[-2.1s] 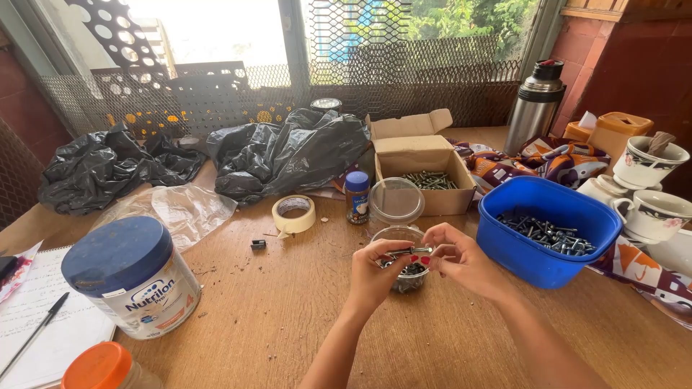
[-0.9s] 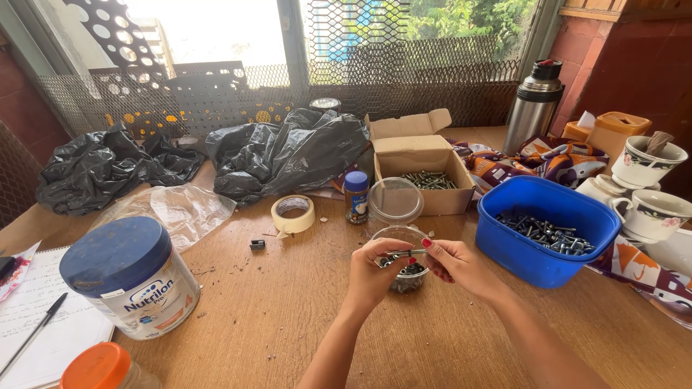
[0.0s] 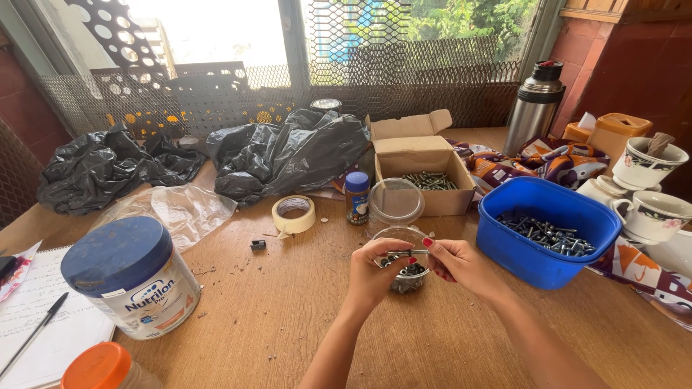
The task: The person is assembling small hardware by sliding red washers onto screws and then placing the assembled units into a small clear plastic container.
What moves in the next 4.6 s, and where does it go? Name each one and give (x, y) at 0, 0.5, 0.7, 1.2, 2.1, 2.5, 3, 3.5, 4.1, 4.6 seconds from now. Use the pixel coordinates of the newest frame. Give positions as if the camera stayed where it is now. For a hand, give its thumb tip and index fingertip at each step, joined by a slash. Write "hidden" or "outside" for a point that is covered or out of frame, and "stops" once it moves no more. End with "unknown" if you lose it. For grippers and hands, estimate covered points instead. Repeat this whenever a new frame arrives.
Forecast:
right hand: (428, 239)/(428, 268) (424, 256)/(424, 244) (435, 233)/(420, 245) (427, 245)/(417, 249) (428, 241)/(425, 250) (440, 227)/(423, 253) (429, 236)/(425, 254) (434, 234)/(426, 237) (430, 243)/(423, 245) (434, 230)/(424, 256)

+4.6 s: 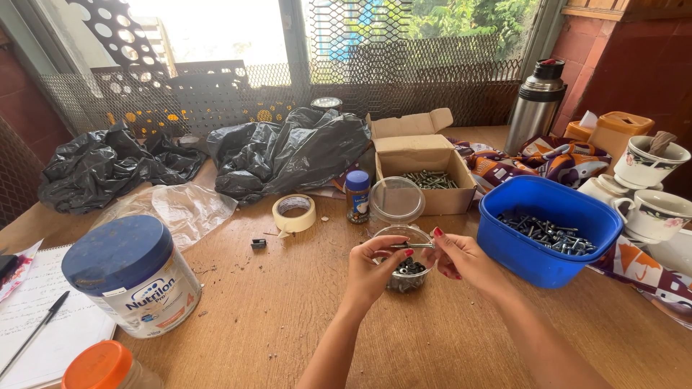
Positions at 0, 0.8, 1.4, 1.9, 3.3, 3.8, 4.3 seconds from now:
right hand: (435, 229)/(425, 255) (433, 236)/(422, 240) (432, 244)/(426, 243) (432, 231)/(431, 261) (441, 236)/(429, 230) (434, 236)/(429, 246) (438, 224)/(428, 255)

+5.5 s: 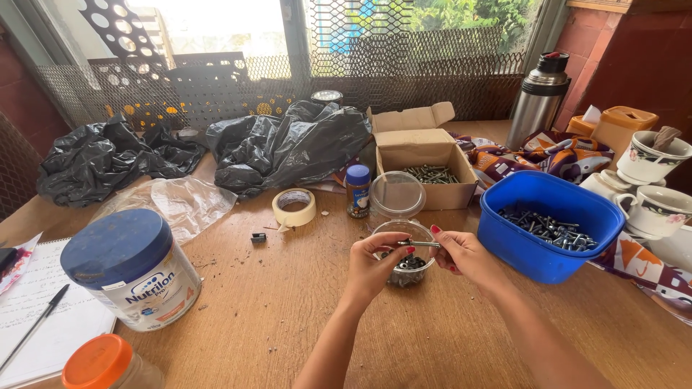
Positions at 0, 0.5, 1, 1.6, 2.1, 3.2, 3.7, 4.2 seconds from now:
long metal screw: (419, 243) (420, 236) (419, 243) (422, 240) (420, 243) (426, 237) (442, 222) (443, 180)
left hand: (418, 252)/(411, 237) (414, 248)/(406, 235) (419, 252)/(414, 239) (414, 248)/(409, 234) (417, 251)/(412, 236) (413, 245)/(407, 232) (407, 255)/(405, 244) (416, 260)/(415, 253)
right hand: (432, 225)/(431, 255) (435, 236)/(432, 233) (430, 226)/(439, 262) (428, 240)/(423, 241) (430, 229)/(429, 257) (431, 237)/(426, 238) (449, 218)/(447, 232) (447, 177)/(442, 181)

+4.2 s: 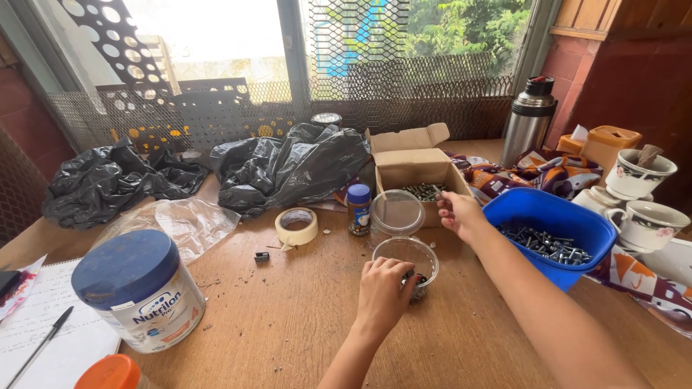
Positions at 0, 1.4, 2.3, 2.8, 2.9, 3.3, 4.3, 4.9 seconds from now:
long metal screw: hidden hidden (431, 253) (414, 257) (414, 258) (413, 257) (416, 254) (418, 253)
left hand: (416, 275)/(414, 268) (416, 273)/(416, 268) (422, 272)/(417, 262) (406, 258)/(409, 259) (408, 257)/(409, 258) (400, 250)/(400, 246) (407, 255)/(405, 251) (404, 253)/(403, 251)
right hand: (443, 193)/(438, 197) (507, 235)/(503, 225) (431, 249)/(423, 254) (419, 265)/(407, 252) (421, 266)/(408, 250) (418, 270)/(421, 238) (431, 250)/(426, 252) (430, 264)/(428, 243)

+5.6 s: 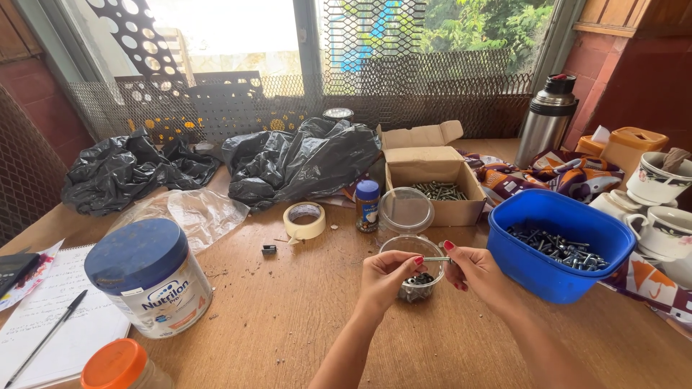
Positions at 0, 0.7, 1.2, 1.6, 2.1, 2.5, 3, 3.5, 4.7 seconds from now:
right hand: (446, 242)/(448, 280) (445, 246)/(447, 276) (442, 262)/(442, 247) (443, 248)/(453, 284) (437, 261)/(436, 244) (444, 245)/(455, 285) (440, 260)/(438, 254) (440, 250)/(434, 257) (441, 260)/(442, 249)

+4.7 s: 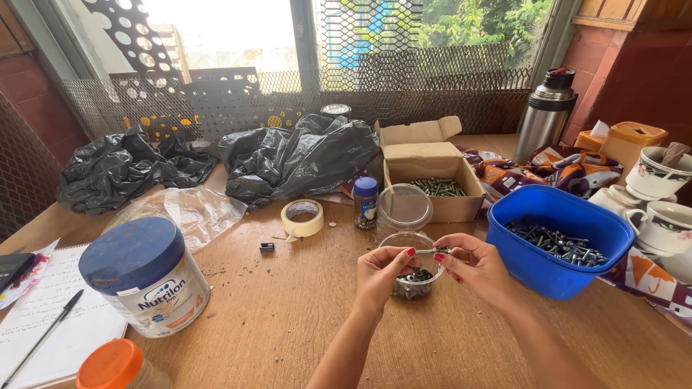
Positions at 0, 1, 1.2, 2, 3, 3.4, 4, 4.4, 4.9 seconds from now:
left hand: (415, 250)/(415, 248) (420, 254)/(420, 251) (426, 259)/(425, 256) (427, 260)/(425, 256) (423, 259)/(425, 258) (413, 254)/(416, 252) stops
right hand: (439, 257)/(440, 246) (440, 252)/(436, 255) (444, 246)/(444, 277) (443, 245)/(444, 276) (444, 247)/(451, 279) (435, 264)/(433, 252) (435, 254)/(429, 264) (433, 258)/(434, 253) (432, 266)/(434, 250)

